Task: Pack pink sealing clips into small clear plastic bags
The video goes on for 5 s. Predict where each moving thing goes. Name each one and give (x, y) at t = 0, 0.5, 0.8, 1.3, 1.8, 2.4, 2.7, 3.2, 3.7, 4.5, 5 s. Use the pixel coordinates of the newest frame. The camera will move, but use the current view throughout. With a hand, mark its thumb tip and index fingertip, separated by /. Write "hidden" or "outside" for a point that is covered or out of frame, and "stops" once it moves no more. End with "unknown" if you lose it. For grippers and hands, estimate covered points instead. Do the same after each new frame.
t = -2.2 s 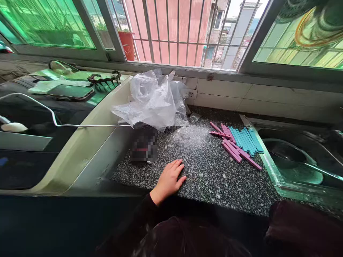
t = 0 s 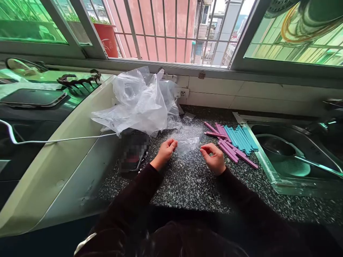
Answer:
small clear plastic bag: (188, 146) (192, 147) (194, 144) (192, 143) (193, 147) (190, 148) (189, 151) (185, 161) (188, 159) (190, 164) (189, 164)
left hand: (178, 141)/(175, 148) (184, 143)/(180, 150) (187, 149)/(183, 155) (181, 144)/(178, 150) (186, 150)/(186, 151) (183, 146)/(181, 150) (184, 148)/(183, 146) (186, 149)/(182, 153) (185, 147)/(182, 151) (192, 154)/(188, 156) (191, 155)/(188, 157)
right hand: (200, 149)/(199, 148) (198, 150)/(198, 151) (200, 148)/(200, 150) (203, 147)/(205, 150) (201, 148)/(202, 151) (200, 152)/(201, 152) (199, 154)/(199, 155) (194, 158)/(194, 160) (197, 153)/(199, 157) stops

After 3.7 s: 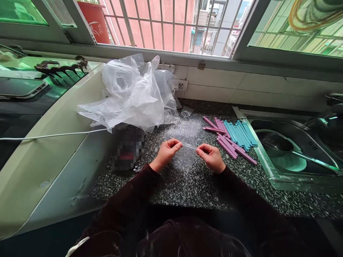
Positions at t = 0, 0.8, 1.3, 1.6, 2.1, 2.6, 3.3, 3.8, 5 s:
pink sealing clip: (214, 129) (214, 129) (214, 129) (214, 129) (214, 129) (211, 127) (192, 146) (191, 147) (188, 146)
left hand: (183, 144)/(180, 148) (191, 151)/(187, 153) (190, 152)/(186, 153) (189, 151)/(186, 152) (184, 146)/(181, 148) (181, 144)/(180, 146) (181, 145)/(182, 145) (184, 146)/(182, 150) (179, 140)/(182, 151)
right hand: (195, 150)/(197, 154) (193, 153)/(194, 157) (194, 151)/(195, 155) (196, 149)/(197, 152) (220, 129)/(219, 128) (215, 129)/(215, 129) (198, 150)/(197, 151) (199, 149)/(197, 152) (197, 151)/(195, 149)

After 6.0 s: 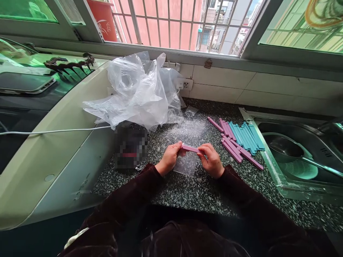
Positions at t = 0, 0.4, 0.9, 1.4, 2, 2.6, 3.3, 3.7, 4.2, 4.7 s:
small clear plastic bag: (186, 163) (186, 164) (186, 163) (186, 162) (185, 160) (183, 155) (182, 154) (181, 153) stops
pink sealing clip: (190, 148) (190, 148) (190, 148) (190, 147) (193, 146) (195, 146) (202, 144) stops
left hand: (183, 140)/(184, 152) (182, 139)/(184, 152) (182, 140)/(184, 152) (183, 139)/(184, 150) (183, 139)/(184, 149) (179, 137)/(181, 146) (177, 134)/(179, 143) (175, 134)/(177, 143) (174, 133)/(173, 142) (173, 132)/(172, 140)
right hand: (199, 152)/(197, 151) (198, 153)/(197, 151) (198, 152)/(197, 151) (198, 151)/(197, 149) (201, 150)/(199, 148) (204, 148)/(204, 146) (209, 147)/(208, 144) (210, 146)/(209, 143) (210, 146)/(210, 142) (207, 147)/(207, 143)

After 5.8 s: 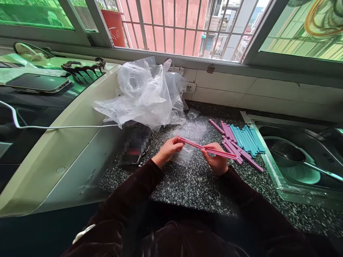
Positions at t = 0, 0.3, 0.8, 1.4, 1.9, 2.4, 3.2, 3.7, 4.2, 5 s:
small clear plastic bag: (183, 153) (187, 156) (187, 157) (188, 152) (188, 152) (190, 153) (192, 155) (191, 155) (191, 155) (188, 157)
pink sealing clip: (204, 148) (210, 144) (205, 148) (203, 149) (203, 149) (196, 147) (193, 147) (192, 148) (192, 147) (195, 153)
left hand: (186, 143)/(184, 144) (189, 148)/(189, 147) (190, 148)/(188, 149) (187, 143)/(185, 146) (186, 143)/(183, 144) (189, 145)/(188, 149) (192, 147)/(188, 152) (193, 148)/(190, 152) (192, 150)/(191, 152) (191, 147)/(187, 152)
right hand: (203, 149)/(203, 149) (208, 145)/(210, 145) (203, 150)/(205, 150) (202, 152)/(203, 151) (205, 151)/(206, 148) (207, 152)/(207, 151) (203, 154)/(202, 150) (202, 153)/(200, 150) (202, 153)/(199, 150) (199, 156)/(200, 148)

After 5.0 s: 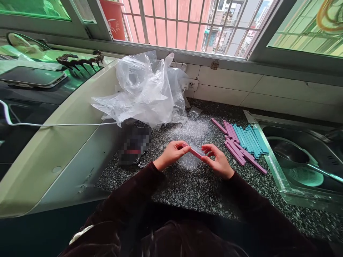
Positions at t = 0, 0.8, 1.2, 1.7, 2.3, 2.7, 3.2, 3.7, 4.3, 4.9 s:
small clear plastic bag: (190, 158) (189, 161) (189, 161) (194, 152) (194, 153) (190, 157) (189, 151) (191, 153) (212, 121) (212, 112)
pink sealing clip: (196, 153) (197, 156) (196, 156) (201, 146) (200, 146) (195, 151) (192, 142) (193, 144) (217, 113) (219, 110)
left hand: (193, 147)/(188, 152) (194, 149)/(189, 153) (193, 148)/(187, 153) (195, 154)/(189, 157) (195, 155)/(190, 157) (191, 146)/(187, 149) (185, 139)/(181, 144) (188, 139)/(183, 144) (214, 113)/(211, 116) (212, 112)/(211, 110)
right hand: (201, 157)/(202, 149) (199, 155)/(200, 161) (198, 156)/(199, 160) (205, 151)/(205, 152) (204, 151)/(204, 153) (198, 156)/(199, 155) (195, 159)/(196, 163) (203, 150)/(204, 146) (223, 119)/(224, 121) (220, 115)/(223, 115)

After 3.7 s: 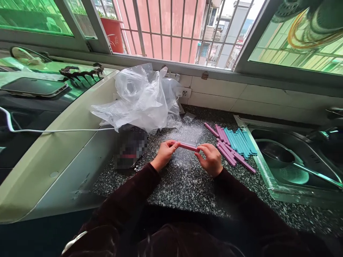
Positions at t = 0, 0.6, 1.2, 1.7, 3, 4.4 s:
small clear plastic bag: (185, 155) (205, 125) (205, 117) stops
pink sealing clip: (187, 146) (209, 117) (211, 115) stops
small clear plastic bag: hidden hidden hidden (188, 121) (191, 160) (190, 148)
left hand: (182, 142)/(178, 147) (206, 117)/(203, 121) (205, 117)/(204, 115) (184, 119)/(183, 119) (191, 149)/(185, 154) (181, 140)/(179, 145)
right hand: (196, 152)/(197, 148) (214, 123)/(216, 125) (213, 119)/(215, 119) (188, 120)/(192, 118) (203, 162)/(200, 162) (204, 156)/(203, 154)

